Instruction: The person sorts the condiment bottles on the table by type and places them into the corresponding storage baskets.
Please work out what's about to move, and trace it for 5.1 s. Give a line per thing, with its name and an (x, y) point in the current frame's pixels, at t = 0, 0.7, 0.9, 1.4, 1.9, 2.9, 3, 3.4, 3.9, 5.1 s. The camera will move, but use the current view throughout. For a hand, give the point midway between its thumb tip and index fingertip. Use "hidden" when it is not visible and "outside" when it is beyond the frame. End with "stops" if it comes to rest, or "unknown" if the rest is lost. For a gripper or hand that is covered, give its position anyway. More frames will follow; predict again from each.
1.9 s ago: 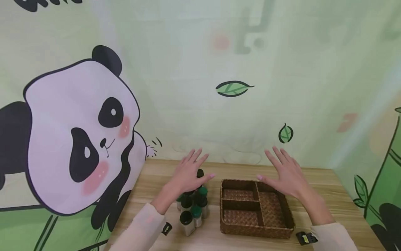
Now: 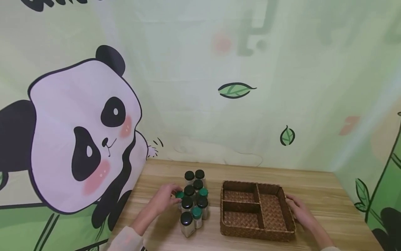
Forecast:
small green-capped spice bottle: (179, 199) (178, 198) (177, 195) (189, 179) (222, 181) (228, 191) stops
left hand: (181, 191) (181, 190) (179, 186) (191, 171) (220, 172) (227, 183) (226, 183) (226, 184) (227, 183) (199, 188)

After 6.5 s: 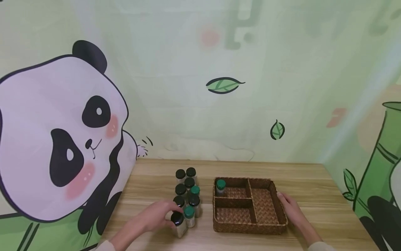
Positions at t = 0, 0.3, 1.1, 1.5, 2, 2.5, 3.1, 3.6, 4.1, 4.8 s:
black-capped bottle of white seasoning: (179, 224) (178, 223) (209, 205) (221, 202) (232, 200) (254, 188) (259, 192) stops
left hand: (180, 213) (180, 210) (210, 190) (217, 184) (225, 181) (249, 174) (255, 181) (253, 183) (251, 183) (213, 182)

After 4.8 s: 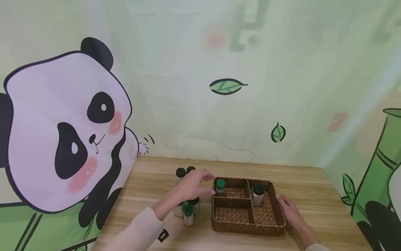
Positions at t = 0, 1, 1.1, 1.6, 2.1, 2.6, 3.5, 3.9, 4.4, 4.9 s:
green-capped bottle of pale seasoning: (189, 214) (189, 215) (189, 216) (188, 216) (201, 215) (225, 192) (231, 187) stops
left hand: (212, 181) (189, 205) (189, 205) (188, 208) (202, 204) (223, 181) (229, 178) (229, 178) (227, 177) (203, 176)

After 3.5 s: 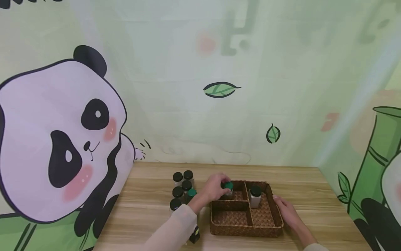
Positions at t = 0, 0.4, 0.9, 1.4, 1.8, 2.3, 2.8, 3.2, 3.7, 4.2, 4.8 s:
black-capped bottle of gray seasoning: (192, 208) (192, 208) (192, 208) (192, 208) (192, 208) (191, 209) (194, 212) (203, 207) (218, 208) (218, 212) (218, 213)
left hand: (227, 181) (226, 180) (224, 179) (201, 179) (193, 194) (193, 197) (196, 199) (205, 193) (218, 195) (218, 202) (219, 203)

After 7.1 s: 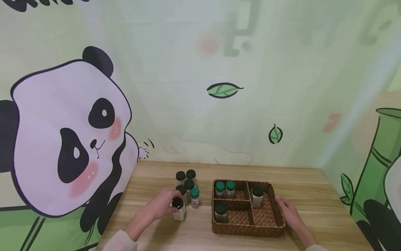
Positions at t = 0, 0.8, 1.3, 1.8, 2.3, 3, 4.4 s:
black-capped bottle of white seasoning: (179, 208) (196, 201) (230, 198) (259, 205) (260, 204) (258, 207) (258, 208)
left hand: (180, 199) (199, 189) (230, 186) (255, 191) (257, 192) (256, 195) (205, 180)

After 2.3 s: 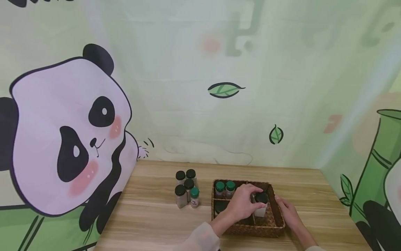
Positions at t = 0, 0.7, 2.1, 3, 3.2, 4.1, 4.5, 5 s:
small green-capped spice bottle: (194, 197) (194, 197) (194, 197) (194, 196) (194, 197) (204, 190) (221, 187) (234, 185)
left hand: (258, 192) (256, 196) (206, 180) (196, 186) (195, 187) (205, 182) (221, 179) (232, 177)

